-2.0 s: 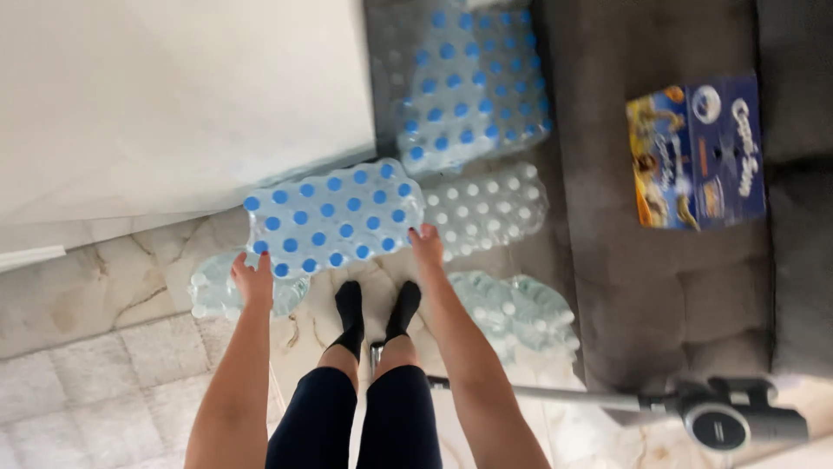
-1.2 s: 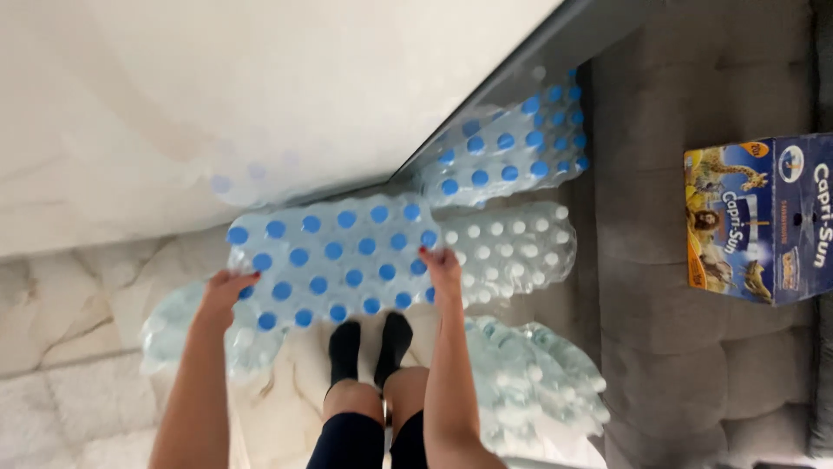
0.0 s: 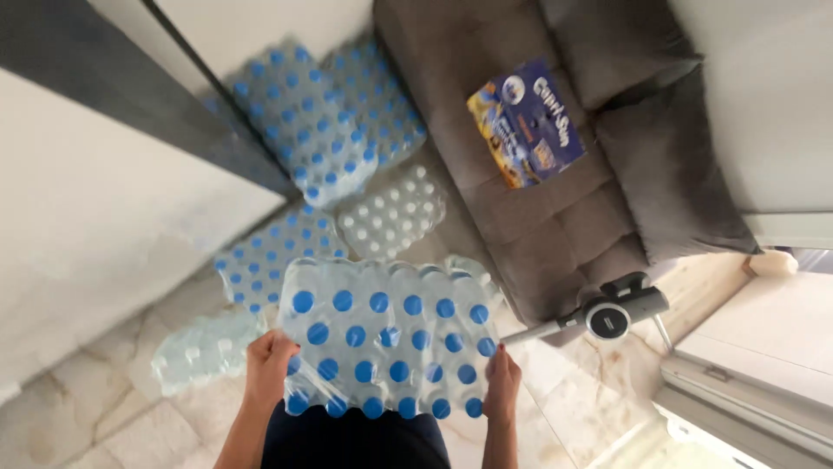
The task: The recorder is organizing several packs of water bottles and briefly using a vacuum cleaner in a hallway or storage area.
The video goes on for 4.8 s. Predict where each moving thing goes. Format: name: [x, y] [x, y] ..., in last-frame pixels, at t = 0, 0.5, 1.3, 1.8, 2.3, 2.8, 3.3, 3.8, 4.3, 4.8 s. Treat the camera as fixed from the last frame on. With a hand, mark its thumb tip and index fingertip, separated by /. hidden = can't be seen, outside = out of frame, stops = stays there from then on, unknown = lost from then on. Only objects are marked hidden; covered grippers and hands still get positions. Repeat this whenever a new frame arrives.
blue-capped water bottle pack: [388, 345] [398, 318] [419, 90] [419, 43] [408, 47] [397, 43] [392, 48] stops
left hand: [293, 340]/[292, 351] [295, 295]/[287, 308] [411, 30]/[399, 33] outside outside [408, 81]/[398, 68] [406, 117]/[400, 111] [320, 198]/[316, 189] [307, 263]/[303, 253] [287, 296]/[284, 291]
right hand: [502, 346]/[493, 367] [524, 331]/[512, 350] [491, 135]/[479, 126] [461, 109]/[455, 101] [446, 102]/[448, 102] [452, 88]/[437, 105] [449, 70]/[442, 83] [496, 132]/[488, 133] [451, 200]/[444, 198] [375, 236]/[372, 240]

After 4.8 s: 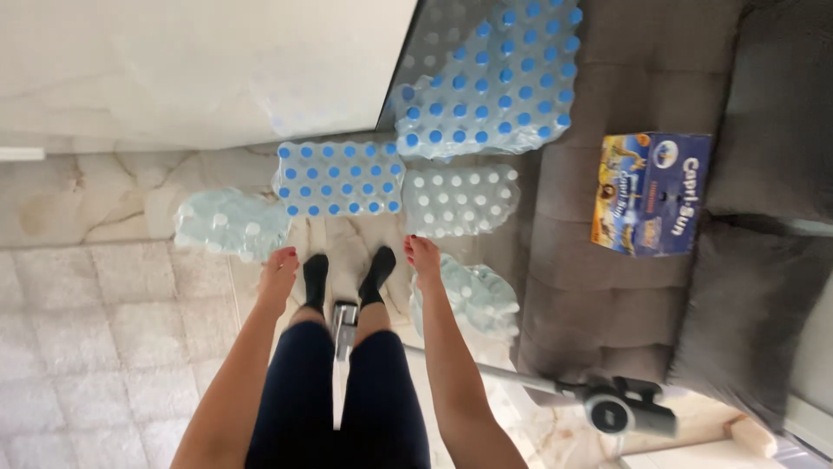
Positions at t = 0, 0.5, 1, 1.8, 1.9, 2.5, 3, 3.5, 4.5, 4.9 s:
blue-capped water bottle pack: [340, 179] [356, 168] [358, 171] [385, 265] [397, 274] [515, 172] [474, 34] outside outside [482, 22]
left hand: [296, 257]/[296, 248] [305, 169]/[286, 170] [308, 160]/[299, 170] [328, 214]/[302, 228] [353, 213]/[321, 224] [577, 54]/[532, 36] outside outside [558, 55]/[563, 17] [464, 194]/[460, 189]
right hand: [412, 235]/[407, 236] [415, 179]/[422, 177] [421, 160]/[419, 173] [473, 297]/[465, 302] [481, 318]/[473, 322] [550, 268]/[539, 273] [510, 137]/[498, 140] [482, 69]/[465, 76] [515, 123]/[502, 124] [534, 241]/[523, 239]

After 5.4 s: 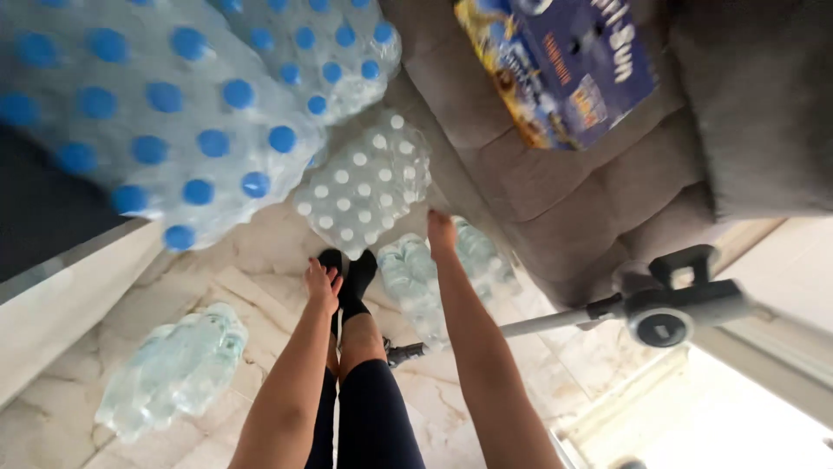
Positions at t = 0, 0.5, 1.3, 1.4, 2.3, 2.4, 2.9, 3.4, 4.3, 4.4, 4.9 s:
large white-capped water bottle pack: [363, 185] [371, 185] [391, 307] [396, 391] hidden hidden hidden outside outside outside outside
left hand: [311, 255]/[316, 258] [325, 223]/[329, 239] [288, 297]/[292, 307] [274, 324]/[280, 343] unknown
right hand: [430, 210]/[429, 216] [423, 153]/[424, 159] [474, 282]/[465, 306] [492, 326]/[487, 351] outside outside outside unknown

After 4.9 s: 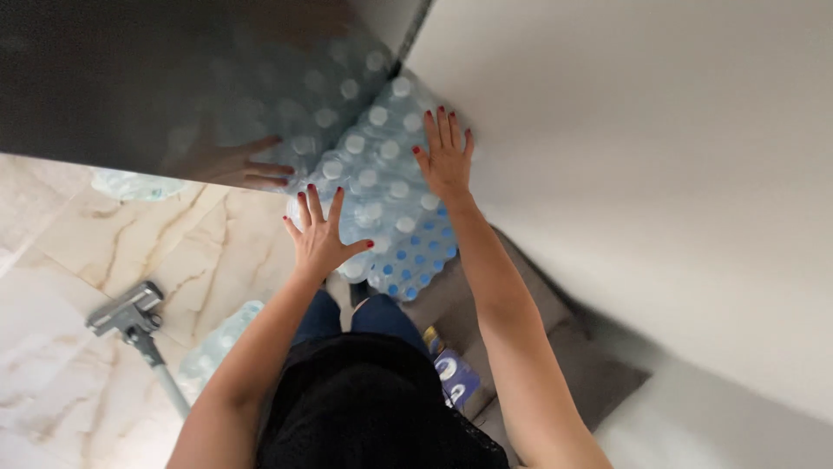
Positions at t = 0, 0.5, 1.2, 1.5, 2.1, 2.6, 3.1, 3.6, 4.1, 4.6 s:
large white-capped water bottle pack: [371, 176] [393, 193] stops
Capri-Sun box: [452, 374] [452, 374] [446, 407] [439, 415] [425, 399] [435, 418] [416, 306] [333, 209] [324, 182] [306, 217]
left hand: [373, 248]/[339, 189] [426, 334]/[438, 309] [472, 391]/[488, 374] [476, 409]/[484, 379] [469, 394]/[472, 359] [465, 401]/[454, 372] [316, 382]/[323, 350] [247, 331]/[238, 292] [254, 308]/[209, 274] [132, 412]/[119, 385]
right hand: [417, 148]/[431, 115] [470, 361]/[477, 357] [419, 444]/[409, 444] [428, 457]/[416, 435] [440, 447]/[429, 433] outside [525, 324]/[551, 313] [303, 116]/[351, 117] [294, 146]/[325, 111] [68, 454]/[62, 435]

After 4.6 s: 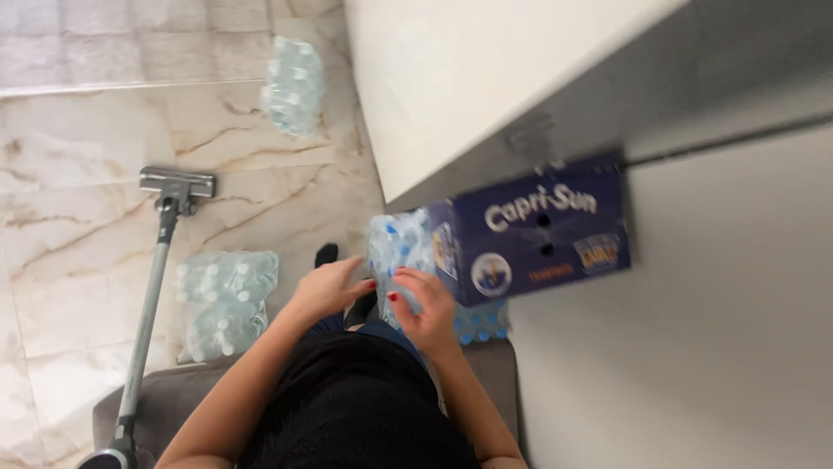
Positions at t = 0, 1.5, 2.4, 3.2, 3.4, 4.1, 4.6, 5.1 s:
six-pack of large water bottles: [294, 86] [294, 86] [282, 85] [228, 95] [251, 154] [350, 314] [472, 294] [509, 266]
left hand: [371, 281]/[359, 254] [238, 12]/[237, 8] [291, 29]/[282, 24] [241, 33]/[221, 8] [256, 107]/[241, 80] [410, 328]/[396, 307] [532, 283]/[513, 278] [558, 250]/[549, 244]
right hand: [392, 290]/[398, 276] [287, 59]/[282, 65] [286, 88]/[275, 89] [180, 123]/[162, 108] [176, 194]/[162, 176] [337, 418]/[325, 402] [520, 381]/[508, 374] [577, 333]/[566, 328]

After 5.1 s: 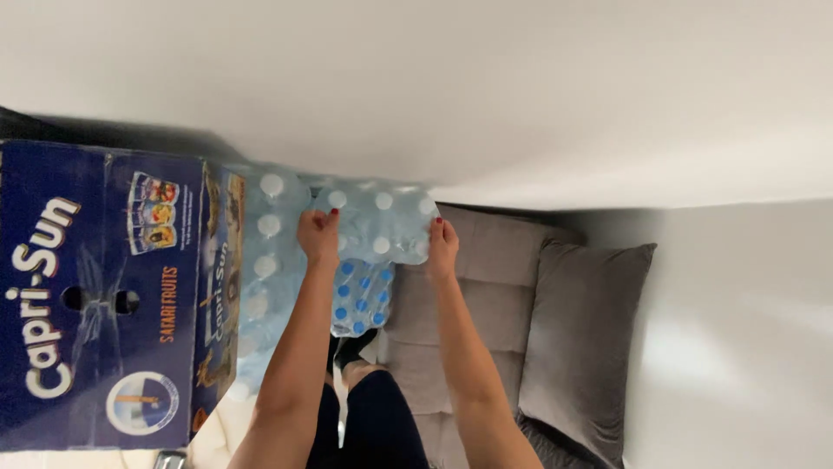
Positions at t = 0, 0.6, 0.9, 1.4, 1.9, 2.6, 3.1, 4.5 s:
six-pack of large water bottles: [377, 223] [366, 173] stops
left hand: [337, 209]/[326, 218] [376, 299]/[360, 271] [393, 388]/[397, 358] outside outside outside outside [293, 434]/[279, 447]
right hand: [438, 217]/[429, 227] [433, 285]/[447, 275] [428, 396]/[427, 388] outside outside outside outside outside

